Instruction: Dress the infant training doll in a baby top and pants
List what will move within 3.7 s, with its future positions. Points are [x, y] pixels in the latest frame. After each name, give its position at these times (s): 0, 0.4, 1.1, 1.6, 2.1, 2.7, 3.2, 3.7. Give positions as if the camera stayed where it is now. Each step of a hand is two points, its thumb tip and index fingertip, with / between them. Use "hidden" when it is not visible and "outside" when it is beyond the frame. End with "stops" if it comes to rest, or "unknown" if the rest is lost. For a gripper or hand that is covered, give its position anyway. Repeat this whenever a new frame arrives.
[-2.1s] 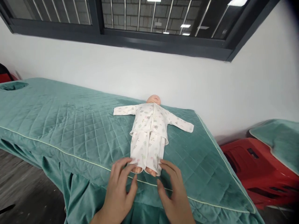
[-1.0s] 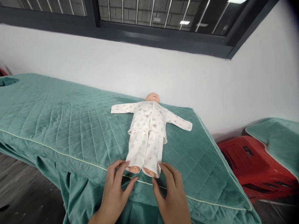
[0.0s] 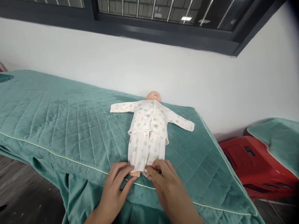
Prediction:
white printed baby top: [151, 118] [151, 118] [151, 118] [151, 118] [151, 118] [151, 118] [151, 117] [153, 109]
left hand: [133, 176]/[134, 168] [131, 176]/[132, 169] [138, 174]/[138, 173] [135, 175]/[137, 170] [134, 175]/[134, 172] [126, 160]/[129, 154] [137, 112]/[140, 114] unknown
right hand: [154, 175]/[143, 171] [152, 175]/[144, 176] [157, 179]/[151, 173] [158, 178]/[152, 175] [157, 182]/[152, 175] [161, 183]/[157, 174] [169, 120]/[169, 120] [165, 111]/[162, 109]

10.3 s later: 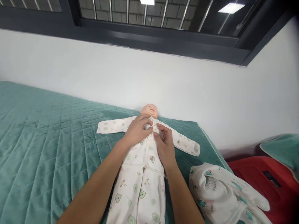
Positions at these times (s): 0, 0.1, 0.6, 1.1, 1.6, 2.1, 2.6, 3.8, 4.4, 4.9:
left hand: [151, 128]/[152, 127] [152, 128]/[153, 128] [154, 124]/[153, 130] [147, 138]/[149, 141] [148, 142]/[150, 142] [150, 143]/[150, 142] [149, 144]/[151, 141] [149, 141]/[149, 142] [149, 139]/[151, 140] [145, 138]/[151, 139]
right hand: [156, 133]/[158, 128] [156, 132]/[160, 129] [155, 134]/[159, 126] [152, 141]/[157, 123] [151, 141]/[156, 124] [151, 140]/[155, 124] [150, 140]/[154, 125] [152, 138]/[153, 126] [152, 135]/[154, 131] [152, 135]/[152, 136]

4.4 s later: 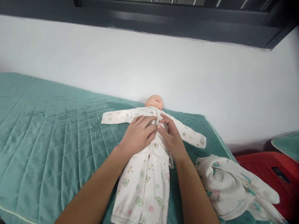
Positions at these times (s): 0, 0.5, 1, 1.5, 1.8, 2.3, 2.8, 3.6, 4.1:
left hand: [155, 129]/[156, 131] [150, 128]/[157, 130] [149, 130]/[155, 131] [124, 111]/[126, 112] [136, 117]/[134, 120] [124, 112]/[124, 113] [132, 114]/[134, 109] [129, 119]/[137, 111] [130, 118]/[132, 109]
right hand: [158, 125]/[160, 122] [158, 126]/[157, 127] [167, 122]/[163, 117] [174, 122]/[174, 124] [168, 126]/[171, 125] [178, 128]/[176, 120] [172, 133]/[170, 119] [172, 126]/[173, 117] [170, 124]/[172, 119]

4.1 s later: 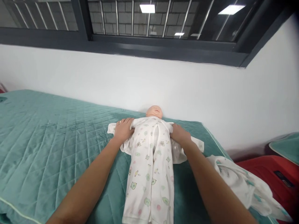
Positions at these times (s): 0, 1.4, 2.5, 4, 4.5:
infant training doll: [152, 151] [152, 150] [159, 153] [155, 152] [155, 152]
white printed baby top: [153, 137] [133, 141] [135, 141] [154, 140] [169, 139]
white printed baby pants: [150, 172] [152, 171] [157, 174] [153, 170] [153, 170]
left hand: [132, 127]/[134, 119] [129, 128]/[128, 122] [125, 130]/[124, 126] [121, 125]/[121, 121] [156, 122]/[156, 121]
right hand: [170, 132]/[171, 127] [132, 126]/[133, 123] [142, 121]/[141, 119] [179, 130]/[178, 129] [180, 130]/[178, 131]

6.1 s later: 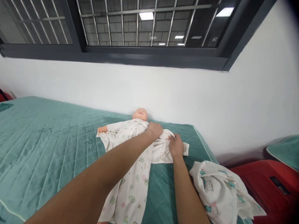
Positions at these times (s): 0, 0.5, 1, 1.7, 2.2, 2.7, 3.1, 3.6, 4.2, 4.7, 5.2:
infant training doll: [134, 154] [128, 153] [129, 156] [130, 146] stops
white printed baby pants: [131, 183] [124, 178] [125, 181] [125, 170] [129, 164] [128, 164] [127, 166] [125, 166] [124, 172] [124, 177] [125, 180]
left hand: [158, 134]/[160, 130] [154, 127]/[156, 124] [159, 134]/[159, 128] [117, 130]/[118, 129] [122, 130]/[123, 131] [135, 123]/[135, 118] [128, 122]/[132, 124] [128, 124]/[132, 126] [130, 125]/[131, 127] [121, 134]/[121, 140] [125, 143]/[123, 142]
right hand: [173, 136]/[171, 136] [175, 135]/[174, 133] [177, 134]/[177, 132] [169, 131]/[168, 128] [151, 131]/[151, 132] [149, 132]/[151, 131] [148, 132]/[150, 132] [138, 135]/[141, 125] [135, 138]/[139, 140] [138, 140]/[141, 141] [138, 144]/[142, 146]

